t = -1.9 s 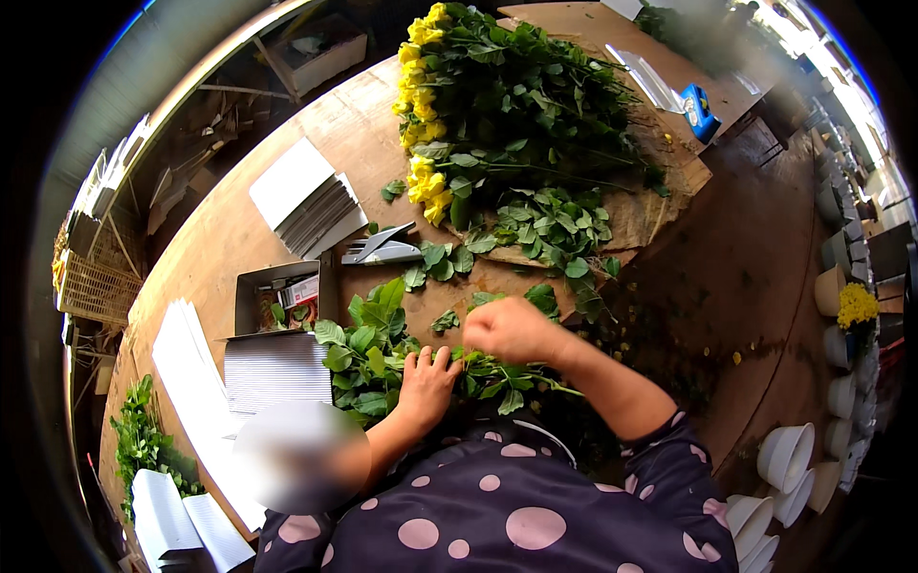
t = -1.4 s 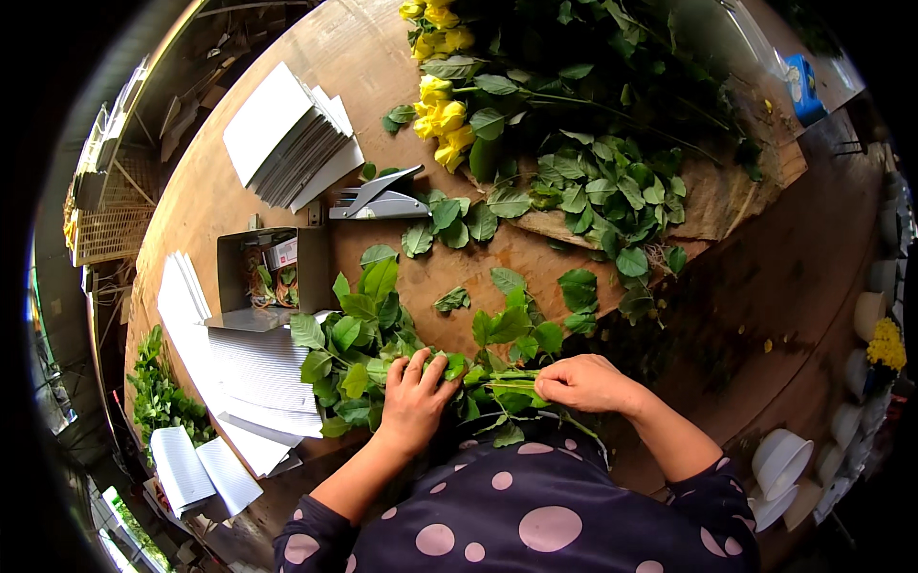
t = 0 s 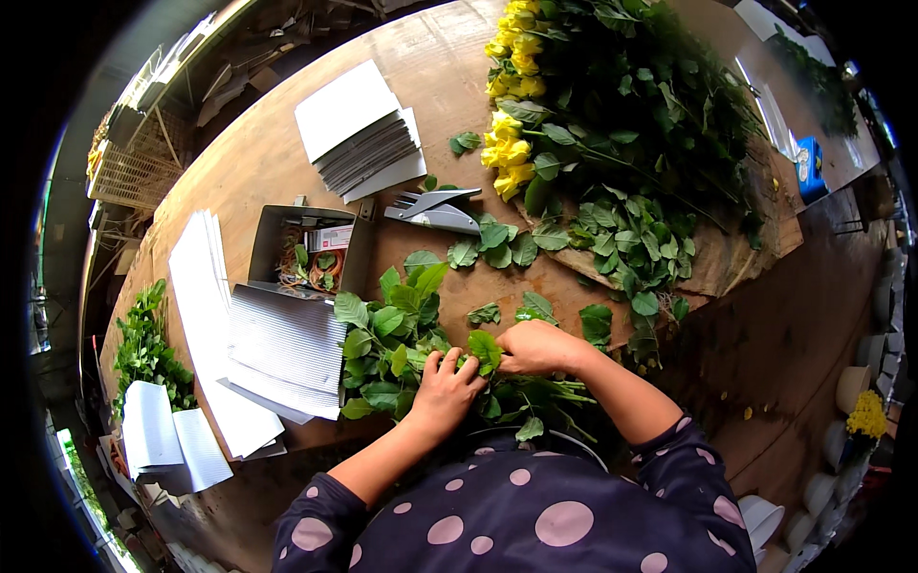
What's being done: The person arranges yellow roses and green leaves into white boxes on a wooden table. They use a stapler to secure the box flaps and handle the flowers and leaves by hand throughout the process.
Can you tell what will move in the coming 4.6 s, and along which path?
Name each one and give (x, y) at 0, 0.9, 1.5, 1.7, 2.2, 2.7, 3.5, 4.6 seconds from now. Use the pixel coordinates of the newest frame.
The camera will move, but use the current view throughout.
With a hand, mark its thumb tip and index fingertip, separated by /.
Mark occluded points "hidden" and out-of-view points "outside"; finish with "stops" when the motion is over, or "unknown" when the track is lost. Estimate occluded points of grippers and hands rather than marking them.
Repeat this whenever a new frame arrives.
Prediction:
rose bouquet wrapped in white corrugated paper: (337, 358) (354, 310) (378, 323) (436, 411) (479, 522) (517, 480) (120, 510) (156, 426)
grey metal bunching holder with supply tray: (304, 265) (353, 225) (335, 269) (327, 282) (301, 309) stops
left hand: (470, 390)/(480, 377) (270, 241)/(278, 236) (258, 262)/(266, 260) (243, 270)/(251, 271) (386, 515)/(402, 530) (332, 546)/(394, 563) (122, 527)/(118, 510) (147, 455)/(147, 444)
right hand: (500, 362)/(505, 357) (248, 332)/(257, 325) (223, 407)/(257, 410) (276, 572)/(327, 557) outside outside (155, 481)/(140, 468) (139, 447)/(131, 436)

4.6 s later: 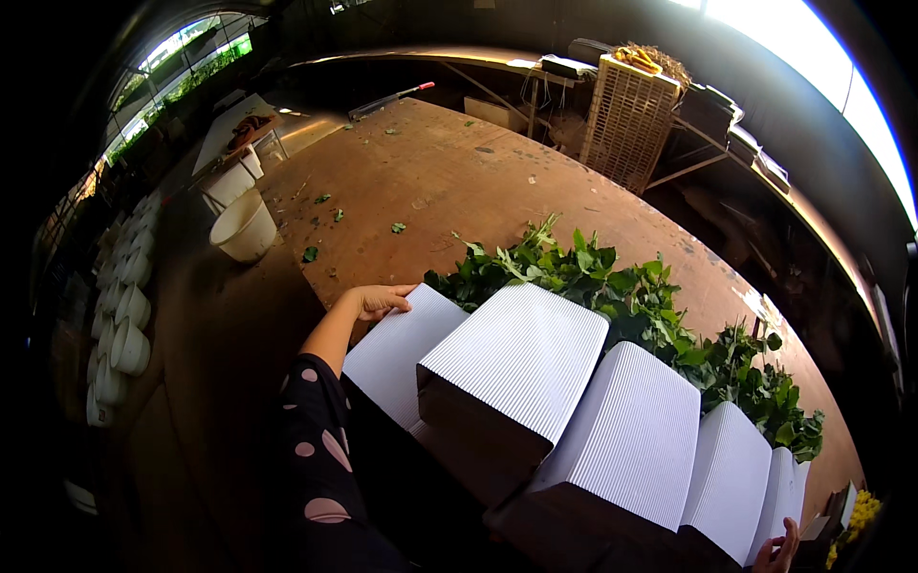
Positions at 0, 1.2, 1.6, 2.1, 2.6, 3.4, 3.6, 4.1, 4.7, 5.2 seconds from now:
rose bouquet wrapped in white corrugated paper: (519, 351) (561, 335) (569, 331) (587, 318) (593, 343) stops
grey metal bunching holder with supply tray: (800, 566) (800, 566) (800, 566) (800, 566) (800, 566) outside outside (817, 572) stops
left hand: (413, 306)/(423, 292) (523, 337)/(562, 339) (532, 327)/(561, 326) (494, 330)/(545, 318) outside outside outside stops
right hand: (771, 536)/(789, 515) (611, 490)/(636, 453) (646, 470)/(657, 441) (615, 484)/(621, 455) unknown

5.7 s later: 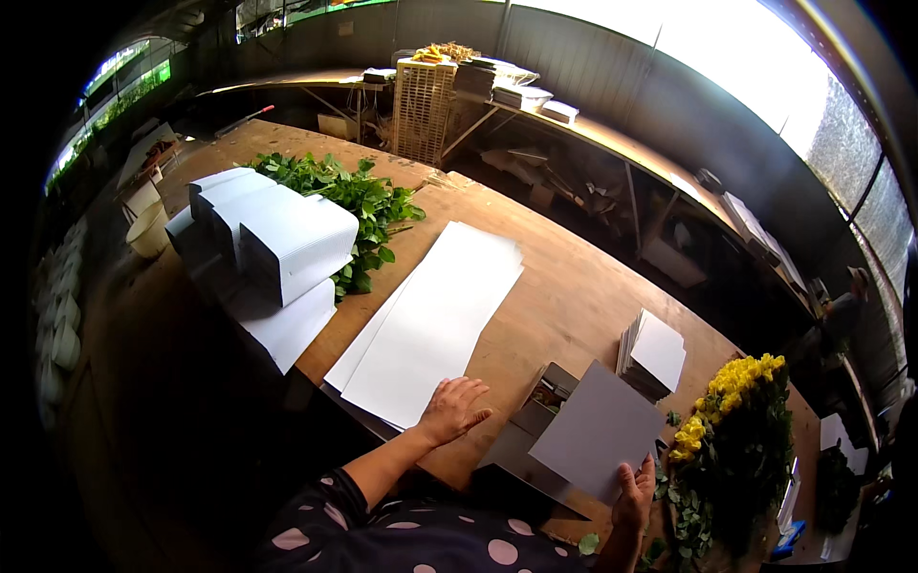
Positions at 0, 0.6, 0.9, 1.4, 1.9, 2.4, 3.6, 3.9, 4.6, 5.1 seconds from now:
square white divider card: (598, 433) (558, 444) (560, 442) (554, 437) (561, 436) (620, 448) (600, 478) (655, 432) (575, 409) (576, 409)
long white corrugated wrapping sheet: (433, 322) (448, 319) (458, 306) (471, 291) (482, 280) hidden (520, 416) (528, 465) (553, 479) (556, 479)
left hand: (488, 419)/(481, 385) (421, 411)/(426, 396) (425, 383)/(430, 376) (436, 349)/(435, 343) (435, 312)/(427, 308) unknown
right hand: (624, 465)/(636, 443) (553, 485)/(571, 481) (559, 476)/(581, 472) (550, 474)/(574, 469) (550, 476)/(578, 470) (622, 479)/(616, 467) (613, 504)/(586, 507) (671, 468)/(656, 465) (604, 428)/(608, 426) (605, 425)/(607, 420)

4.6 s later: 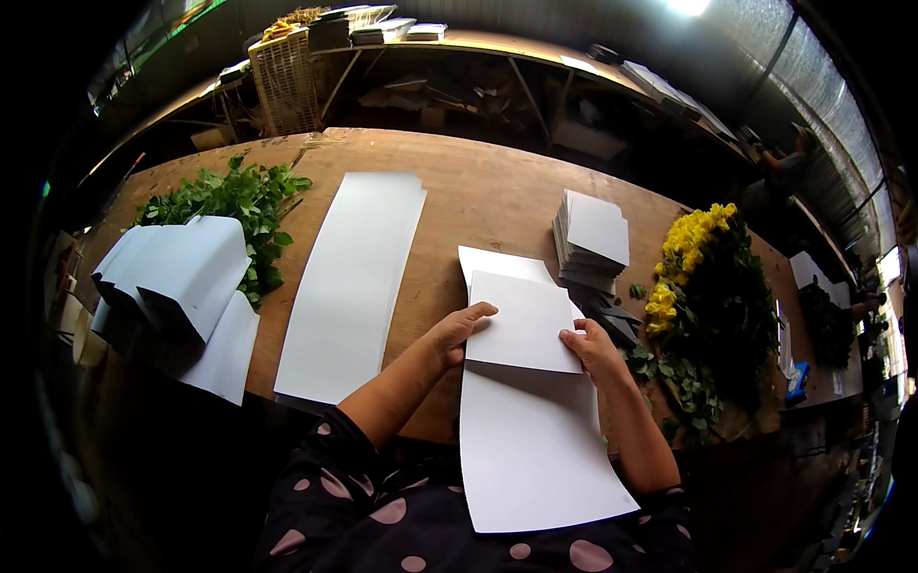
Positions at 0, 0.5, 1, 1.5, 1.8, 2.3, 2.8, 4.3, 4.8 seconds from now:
square white divider card: (522, 322) (524, 321) (558, 261) (489, 361) (490, 375) (491, 400) (483, 419) (476, 384) (476, 384)
long white corrugated wrapping sheet: (531, 401) (535, 400) (577, 361) (544, 350) (529, 361) (503, 393) (481, 398) (497, 367) (495, 369)
small bunch of yellow roses: hidden hidden hidden hidden hidden hidden hidden (723, 341) (678, 344)
left hand: (495, 308)/(506, 316) (503, 317)/(508, 321) (508, 270)/(518, 266) (468, 392)/(472, 389) (465, 384)/(451, 379) (463, 410)/(442, 385) (481, 382)/(501, 358) (486, 442)/(512, 430) (482, 445)/(515, 436)
right hand: (563, 331)/(568, 326) (563, 328)/(564, 320) (649, 375)/(643, 327) (546, 388)/(527, 373) (523, 400)/(509, 374) (511, 454)/(510, 448) (491, 416)/(478, 415) (715, 369)/(724, 358) (679, 352)/(679, 328)

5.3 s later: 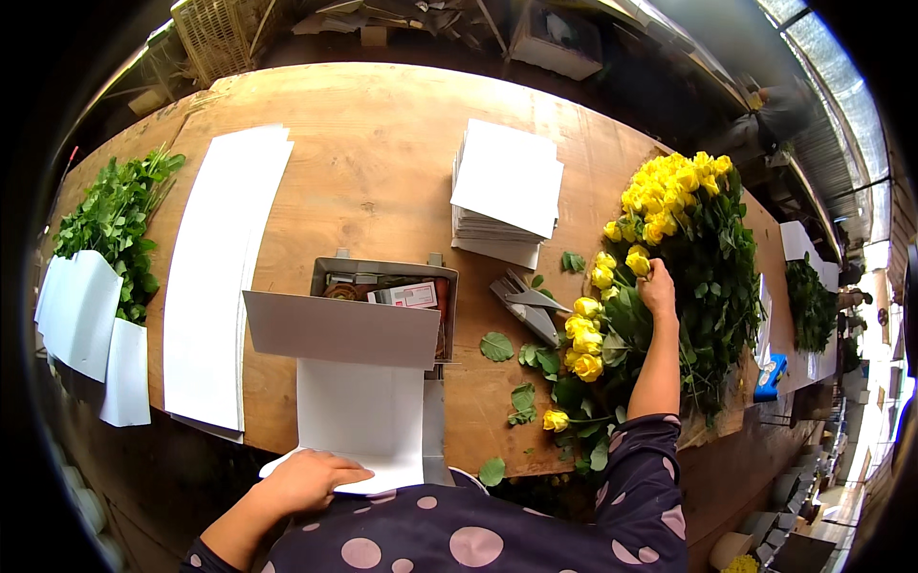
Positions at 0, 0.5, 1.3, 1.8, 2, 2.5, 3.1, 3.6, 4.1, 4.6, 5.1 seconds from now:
long white corrugated wrapping sheet: (359, 382) (357, 376) (379, 348) (385, 363) (400, 361) (392, 369) (351, 364) stops
small bunch of yellow roses: (581, 424) (586, 452) (242, 559) (311, 449) (315, 441) (319, 443) (347, 439) (362, 438) (364, 439) (360, 440) (347, 446)
pair of yellow roses: hidden hidden hidden hidden hidden hidden hidden (661, 339) (727, 401) (621, 392) (699, 439)
left hand: (332, 484)/(370, 476) (330, 479)/(369, 469) (359, 479)/(379, 471) (285, 417)/(290, 412) (318, 440)/(312, 435) (325, 443)/(320, 439) (339, 451)/(341, 424) stops
right hand: (644, 279)/(649, 269) (582, 421)/(575, 411) (420, 439)/(414, 425) (382, 440)/(376, 408) (373, 445)/(371, 414) (361, 449)/(365, 425) (389, 424)/(388, 404) (666, 346)/(667, 329) (718, 382)/(732, 373) (610, 387)/(610, 373) (689, 431)/(703, 416)

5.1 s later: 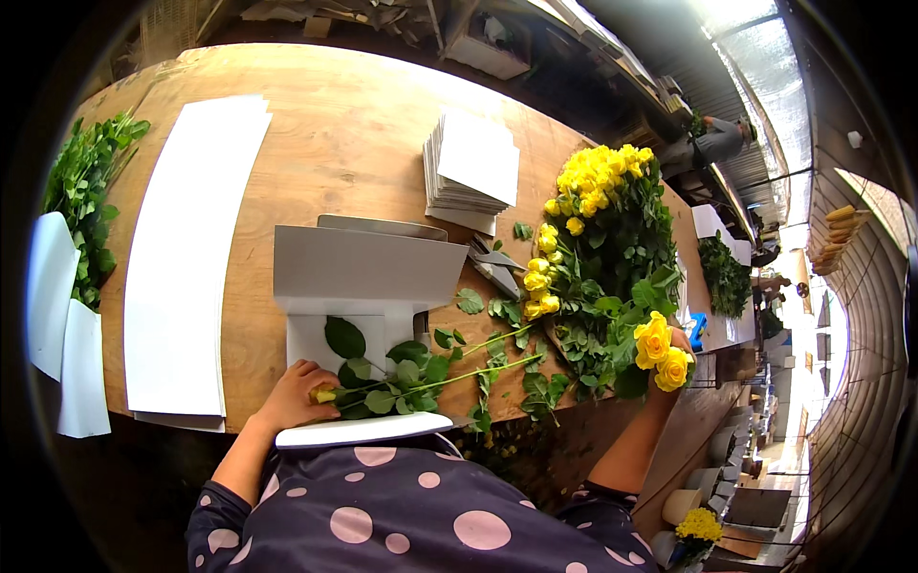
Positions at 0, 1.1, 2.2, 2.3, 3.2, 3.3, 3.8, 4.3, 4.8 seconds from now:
small bunch of yellow roses: (376, 387) (361, 407) (354, 407) (359, 403) stops
pair of yellow roses: (657, 351) (370, 336) (359, 336) (358, 335) stops
single yellow rose: hidden hidden hidden hidden (617, 295) (631, 295) (404, 354) (343, 346) (346, 341)
left hand: (336, 415)/(333, 389) (332, 403)/(344, 390) (323, 404)/(325, 401) (320, 404)/(325, 399) (319, 404)/(318, 398) (321, 402)/(325, 394) (324, 401)/(336, 372) (335, 398)/(346, 369) (343, 386)/(340, 373)
right hand: (651, 340)/(659, 328) (371, 367)/(355, 346) (357, 369)/(347, 364) (358, 370)/(345, 361) (612, 295)/(615, 287) (627, 299)/(632, 290) (419, 362)/(424, 354) (355, 344)/(362, 346) (358, 337)/(359, 331)

